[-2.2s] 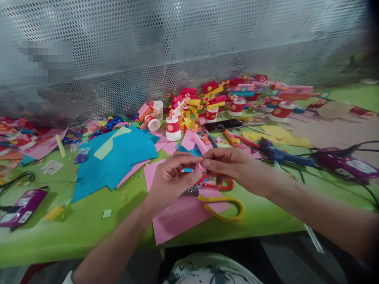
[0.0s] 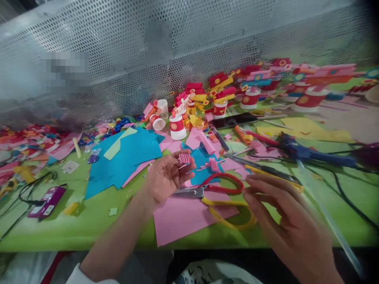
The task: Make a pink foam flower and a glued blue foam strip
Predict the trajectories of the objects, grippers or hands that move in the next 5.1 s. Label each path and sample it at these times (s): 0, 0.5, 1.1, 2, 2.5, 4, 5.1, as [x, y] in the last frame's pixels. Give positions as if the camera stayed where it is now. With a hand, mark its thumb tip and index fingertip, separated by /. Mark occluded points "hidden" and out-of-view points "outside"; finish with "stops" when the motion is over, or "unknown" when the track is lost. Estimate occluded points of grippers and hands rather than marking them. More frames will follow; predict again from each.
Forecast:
ridged pink foam roll: [184, 159] [178, 158] [159, 146] [177, 156] [207, 166] [217, 180] hidden
left hand: [180, 161]/[188, 151] [175, 154]/[181, 148] [169, 145]/[161, 142] [188, 161]/[177, 134] [203, 170]/[199, 140] [216, 188]/[219, 179] [187, 152]/[186, 151]

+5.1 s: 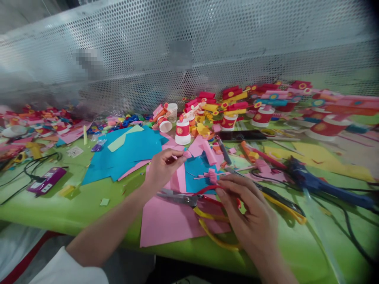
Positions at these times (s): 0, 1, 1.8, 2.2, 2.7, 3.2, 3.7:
left hand: [187, 157]/[187, 156] [221, 138]/[218, 137] [212, 142]/[209, 143] [211, 141]/[208, 141] [223, 151]/[224, 128] [212, 170]/[207, 176] [217, 185]/[197, 190]

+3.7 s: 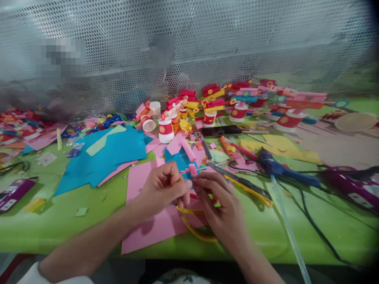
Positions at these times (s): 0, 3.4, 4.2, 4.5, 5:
left hand: [192, 181]/[175, 187] [192, 238]/[211, 226] [195, 248]/[216, 236] [182, 283]/[212, 276] outside/[213, 277]
right hand: [199, 187]/[191, 185] [241, 159]/[239, 157] [238, 159]/[235, 153] [236, 160]/[234, 155] [193, 176]/[189, 165]

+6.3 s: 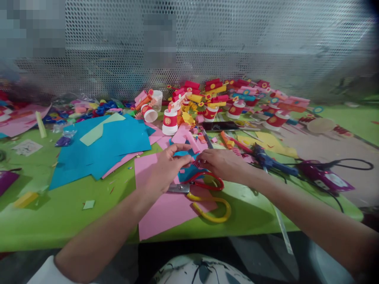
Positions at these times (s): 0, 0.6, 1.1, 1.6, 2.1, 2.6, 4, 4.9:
ridged pink foam roll with thin sticks: [197, 160] [201, 161] [207, 162] [218, 161] [220, 153] [218, 153] [227, 156] [225, 161]
left hand: [192, 157]/[191, 149] [192, 157]/[191, 150] [210, 167]/[206, 158] [208, 164]/[204, 157] [205, 161]/[201, 152] [208, 164]/[205, 154] [208, 164]/[205, 158] [209, 166]/[204, 159]
right hand: [202, 162]/[198, 161] [199, 164]/[189, 159] [208, 163]/[204, 149] [211, 169]/[212, 158] [209, 164]/[206, 160] [206, 167]/[207, 162] [222, 172]/[221, 160] [281, 165]/[274, 160]

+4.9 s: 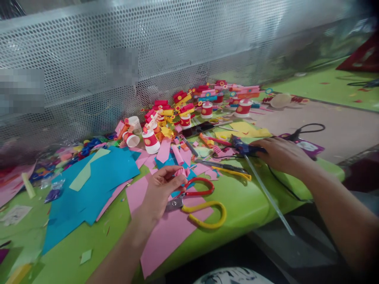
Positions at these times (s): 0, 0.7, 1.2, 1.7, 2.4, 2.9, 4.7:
blue hot glue gun: [246, 148] [270, 133] [278, 146] [234, 168] [226, 171] [225, 172] [230, 174]
right hand: [257, 149]/[251, 145] [269, 137]/[269, 134] [263, 156]/[256, 156] [228, 181]/[221, 186] [220, 182]/[217, 189] [219, 183]/[217, 189] [222, 187]/[222, 190]

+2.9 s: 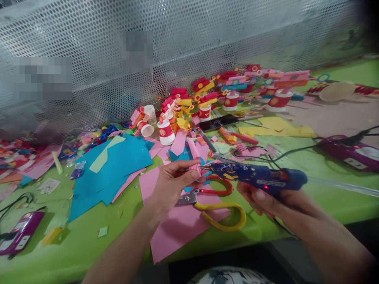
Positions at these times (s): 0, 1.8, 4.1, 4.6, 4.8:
blue hot glue gun: [258, 176] [265, 179] [279, 178] [275, 178] [272, 178]
left hand: [200, 171]/[198, 162] [201, 173]/[198, 165] [196, 166]/[176, 151] [193, 164]/[185, 149] [193, 165]/[186, 159]
right hand: [248, 188]/[241, 192] [251, 193]/[248, 195] [257, 192]/[253, 191] unknown

